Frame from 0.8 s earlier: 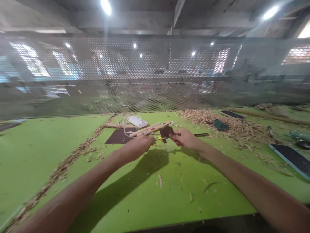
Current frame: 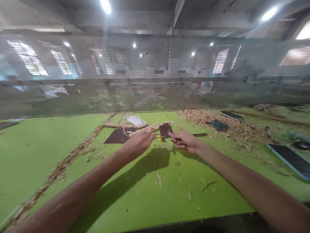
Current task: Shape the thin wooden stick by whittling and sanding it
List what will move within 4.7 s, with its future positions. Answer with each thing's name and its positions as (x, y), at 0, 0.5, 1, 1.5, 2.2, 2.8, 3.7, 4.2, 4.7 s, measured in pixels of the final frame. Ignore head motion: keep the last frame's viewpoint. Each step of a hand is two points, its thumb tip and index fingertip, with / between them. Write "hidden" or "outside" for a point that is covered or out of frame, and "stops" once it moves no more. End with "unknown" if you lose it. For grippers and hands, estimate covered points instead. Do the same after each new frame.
small dark sandpaper piece: (166, 130) (165, 137) (166, 137) (166, 130) (164, 134) stops
left hand: (151, 139)/(153, 142) (157, 145)/(149, 153) (155, 144)/(151, 152) (147, 139)/(152, 139) (148, 140)/(150, 143) (151, 141)/(150, 146) (153, 141)/(151, 147) (151, 141)/(150, 146) (155, 144)/(152, 152)
right hand: (166, 134)/(175, 142) (166, 137)/(171, 144) (167, 138)/(168, 144) (165, 134)/(174, 143) (166, 136)/(168, 140) (164, 132)/(174, 142) (164, 132)/(172, 140) (164, 133)/(170, 141) (163, 140)/(163, 139)

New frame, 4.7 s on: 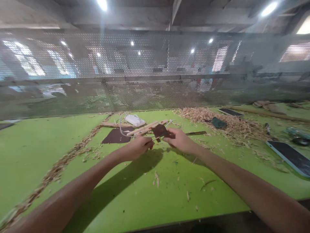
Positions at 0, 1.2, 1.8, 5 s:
left hand: (153, 143)/(150, 151) (156, 142)/(148, 151) (158, 144)/(151, 153) (147, 142)/(151, 143)
right hand: (161, 139)/(161, 138) (165, 128)/(173, 139) (162, 135)/(165, 139) (162, 135)/(167, 140)

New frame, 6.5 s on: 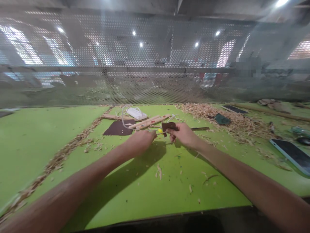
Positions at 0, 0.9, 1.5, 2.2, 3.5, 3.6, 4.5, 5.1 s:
thin wooden stick: (158, 133) (157, 132) (155, 133) (155, 124) (157, 128) (157, 128) (156, 131) (156, 134)
small dark sandpaper piece: hidden (167, 127) (170, 132) (171, 127) (168, 131) (168, 131) (166, 133) (166, 134)
left hand: (152, 137)/(152, 143) (149, 136)/(149, 143) (153, 138)/(147, 144) (160, 131)/(157, 132) (159, 138)/(156, 142) (159, 139)/(156, 142) (156, 142)/(154, 145) (154, 144)/(150, 145)

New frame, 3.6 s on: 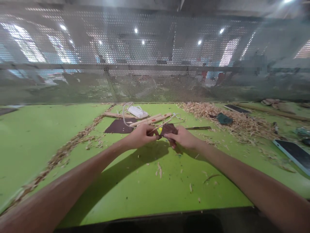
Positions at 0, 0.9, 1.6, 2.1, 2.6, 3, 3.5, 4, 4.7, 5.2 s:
small dark sandpaper piece: (169, 130) (167, 132) (167, 132) (175, 124) (166, 133) (166, 135) (164, 131) (162, 129) stops
left hand: (160, 138)/(157, 141) (157, 141)/(155, 143) (155, 143)/(151, 143) (154, 133)/(147, 135) (165, 136)/(162, 140) (165, 135)/(158, 141) (163, 131)/(154, 137) stops
right hand: (161, 135)/(170, 142) (161, 139)/(168, 143) (163, 138)/(171, 143) (168, 128)/(174, 133) (161, 142)/(164, 141) (163, 147)/(168, 144) (164, 137)/(169, 141) (163, 133)/(170, 139) (164, 131)/(168, 137) (164, 134)/(167, 139)

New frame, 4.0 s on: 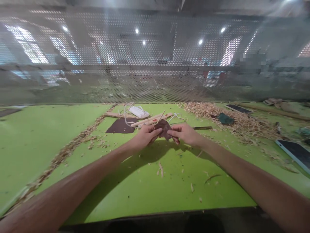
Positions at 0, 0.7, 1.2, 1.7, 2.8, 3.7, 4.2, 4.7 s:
thin wooden stick: (157, 123) (157, 123) (157, 123) (159, 123) (155, 122) (160, 125) (163, 130) (162, 132)
small dark sandpaper piece: (163, 129) (164, 128) (163, 129) (164, 129) (162, 127) (173, 124) (175, 123) (175, 127)
right hand: (165, 133)/(171, 139) (165, 131)/(170, 137) (166, 134)/(168, 139) (164, 134)/(171, 138) (174, 122)/(175, 126) (170, 126)/(169, 125) (173, 127)/(171, 125) (171, 127)/(174, 129)

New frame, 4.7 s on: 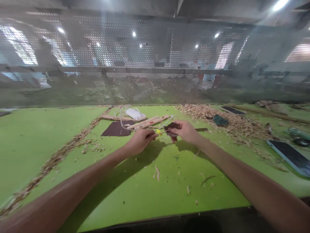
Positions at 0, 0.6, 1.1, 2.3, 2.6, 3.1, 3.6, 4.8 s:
thin wooden stick: (158, 134) (161, 134) (158, 133) (161, 140) (161, 140) (160, 135) stops
small dark sandpaper piece: (171, 129) (168, 134) (167, 133) (170, 147) (171, 145) (172, 141) (173, 145) hidden
left hand: (157, 134)/(152, 141) (160, 135)/(161, 139) (158, 134)/(160, 138) (157, 142)/(158, 143) (157, 139)/(157, 142) (156, 137)/(156, 141) (153, 137)/(154, 140) (153, 136)/(156, 139)
right hand: (167, 129)/(170, 131) (162, 134)/(166, 136) (165, 133)/(160, 133) (163, 144)/(163, 148) (163, 142)/(166, 147) (163, 138)/(164, 143) (165, 141)/(170, 147) unknown

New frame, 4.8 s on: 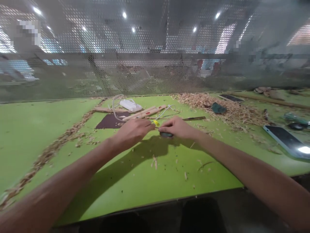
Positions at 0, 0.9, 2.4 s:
left hand: (150, 127)/(153, 130) (151, 130)/(152, 136) (154, 133)/(153, 140)

